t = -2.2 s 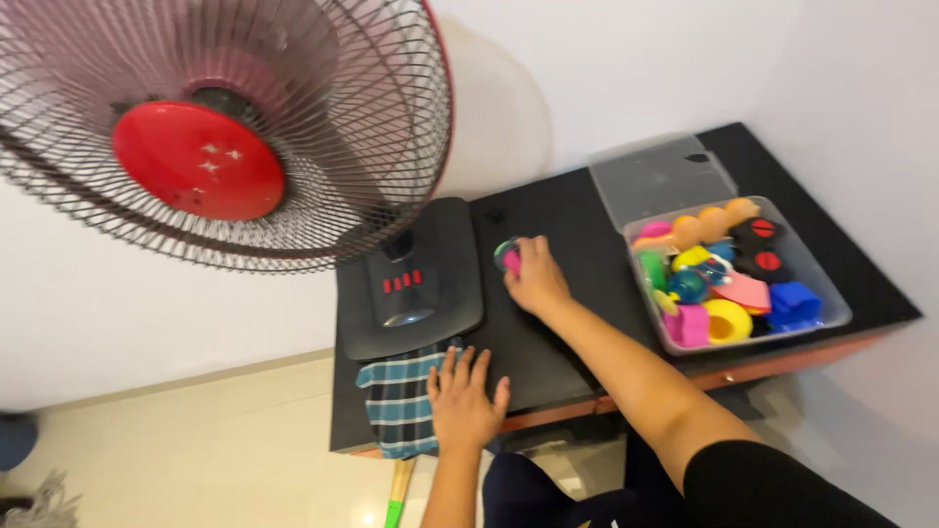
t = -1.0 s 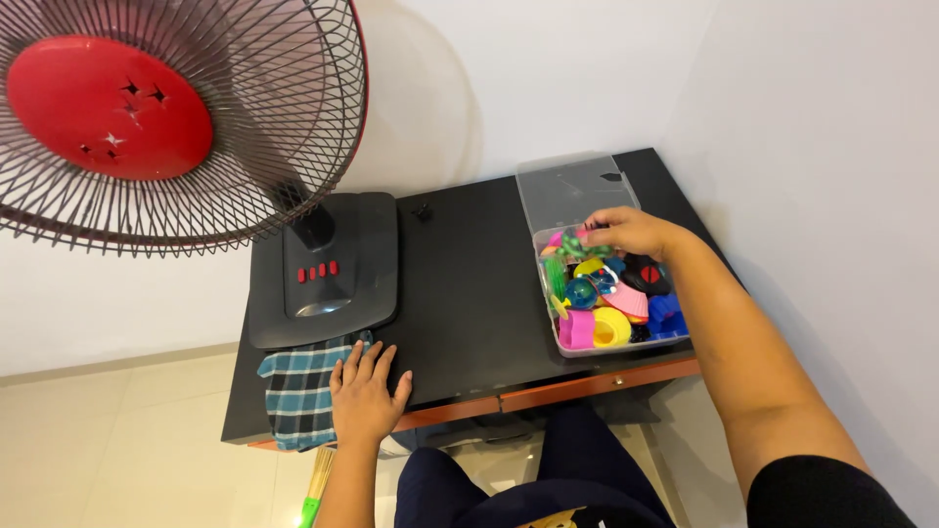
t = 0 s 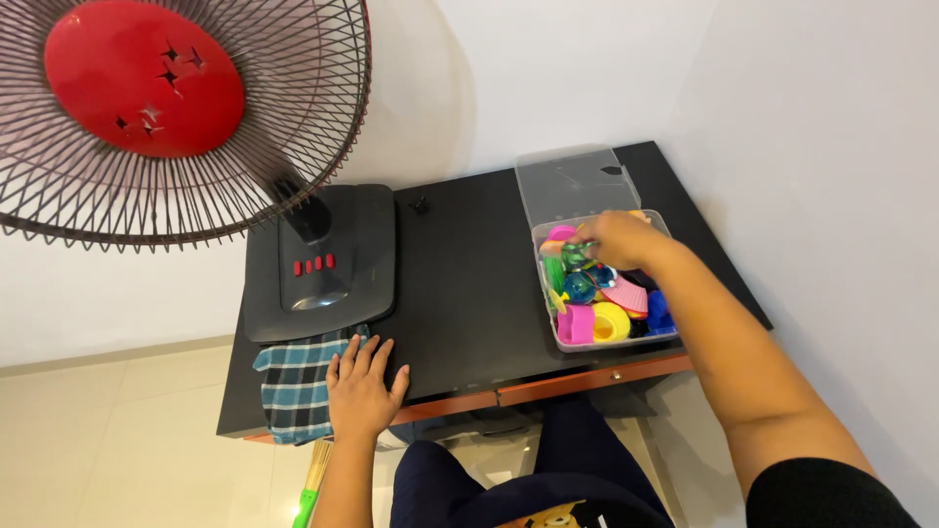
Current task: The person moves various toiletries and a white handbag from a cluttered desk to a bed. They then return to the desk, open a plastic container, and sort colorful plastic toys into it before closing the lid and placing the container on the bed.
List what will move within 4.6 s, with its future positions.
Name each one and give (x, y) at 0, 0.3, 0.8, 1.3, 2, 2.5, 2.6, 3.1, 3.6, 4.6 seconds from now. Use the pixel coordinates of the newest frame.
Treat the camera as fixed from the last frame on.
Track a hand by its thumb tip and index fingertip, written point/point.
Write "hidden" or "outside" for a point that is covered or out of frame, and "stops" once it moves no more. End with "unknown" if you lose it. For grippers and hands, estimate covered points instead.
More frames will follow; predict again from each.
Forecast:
left hand: (404, 367)/(388, 340) (404, 368)/(387, 339) (575, 321)/(572, 270) (613, 334)/(628, 297) (627, 338)/(615, 252) (623, 341)/(635, 258) (623, 341)/(632, 259) (623, 344)/(635, 262) (635, 345)/(640, 259) (444, 225)/(446, 210)
right hand: (589, 259)/(571, 244) (580, 248)/(577, 234) (623, 312)/(602, 301) (665, 309)/(665, 298) (649, 337)/(648, 328) (635, 300)/(643, 241) (628, 306)/(638, 243) (646, 215)/(647, 203) (604, 227)/(633, 179) (694, 282)/(700, 238)

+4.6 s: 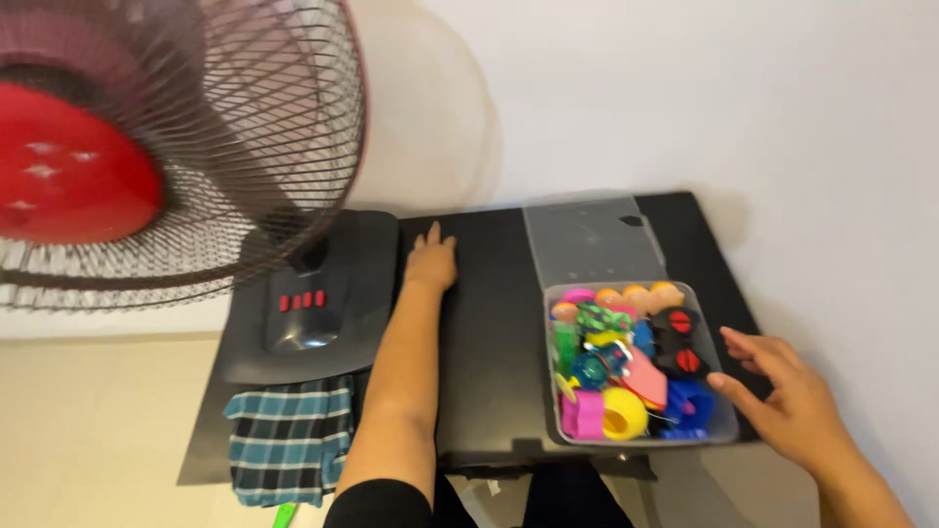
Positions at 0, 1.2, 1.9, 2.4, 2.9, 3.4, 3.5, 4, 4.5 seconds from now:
clear plastic lid: (593, 242) (593, 242) (584, 241) (621, 230) (653, 332) (628, 362) (628, 363) stops
left hand: (447, 259)/(452, 241) (655, 438)/(653, 354) (654, 446)/(642, 352) (646, 458)/(649, 356) (637, 439)/(613, 334) (581, 438)/(540, 339) (574, 434)/(568, 371) (619, 385)/(585, 333) (651, 391)/(613, 306)
right hand: (716, 378)/(729, 326) (732, 378)/(734, 350) (647, 234)/(661, 231) (684, 202)/(686, 187) (681, 415)/(687, 403) (644, 419)/(653, 380) (647, 398)/(663, 351) (627, 357)/(646, 297) (638, 322)/(654, 281)

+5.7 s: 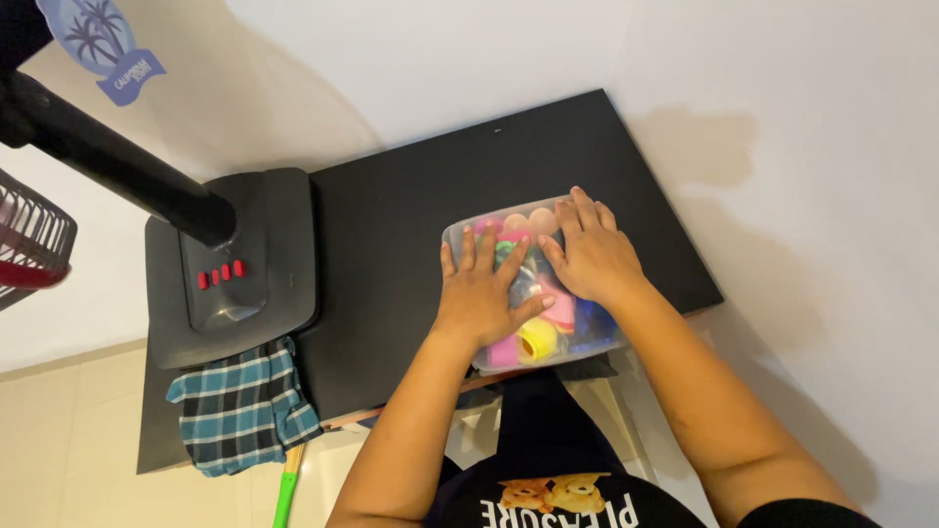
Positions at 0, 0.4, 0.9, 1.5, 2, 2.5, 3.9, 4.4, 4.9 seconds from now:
clear plastic container of toys: (534, 287) (534, 287) (534, 287) (534, 287) (544, 289) (505, 347) outside outside outside
clear plastic lid: (534, 283) (539, 282) (539, 285) (536, 287) (545, 279) (512, 326) outside outside hidden
left hand: (548, 303)/(524, 239) (551, 283)/(518, 224) (545, 286)/(514, 223) (569, 329)/(528, 246) (496, 287)/(454, 243) (444, 381)/(421, 319) outside outside outside
right hand: (545, 242)/(564, 201) (556, 235)/(577, 198) (554, 240)/(575, 204) (549, 266)/(574, 220) (592, 247)/(603, 227) (588, 331)/(573, 278) outside outside outside

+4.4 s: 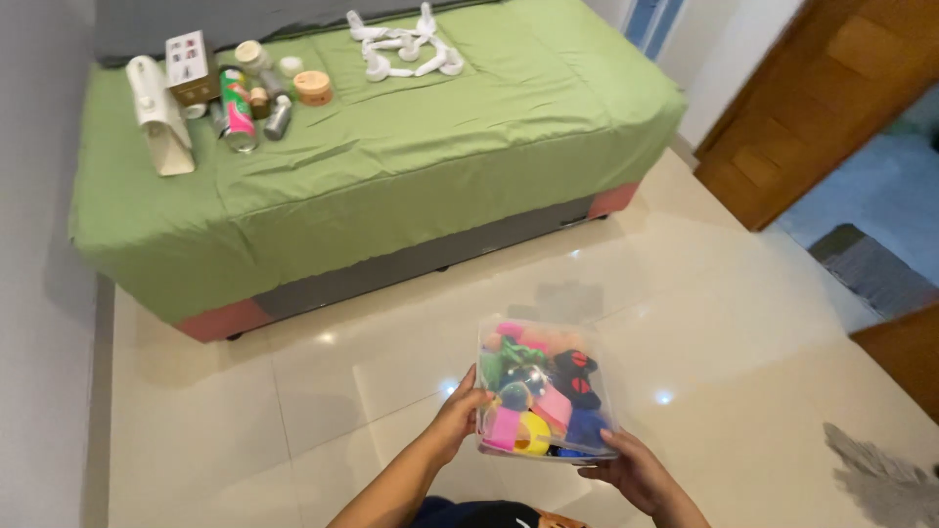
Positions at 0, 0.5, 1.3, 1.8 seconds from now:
clear plastic container of toys: (543, 393) (410, 257) (359, 121) (342, 112)
clear plastic lid: (546, 387) (407, 247) (355, 115) (340, 111)
left hand: (488, 396)/(487, 362) (361, 301)/(357, 283) (313, 186)/(315, 184) (298, 257)/(290, 266)
right hand: (606, 427)/(586, 428) (462, 274)/(456, 270) (399, 134)/(395, 136) (297, 148)/(288, 144)

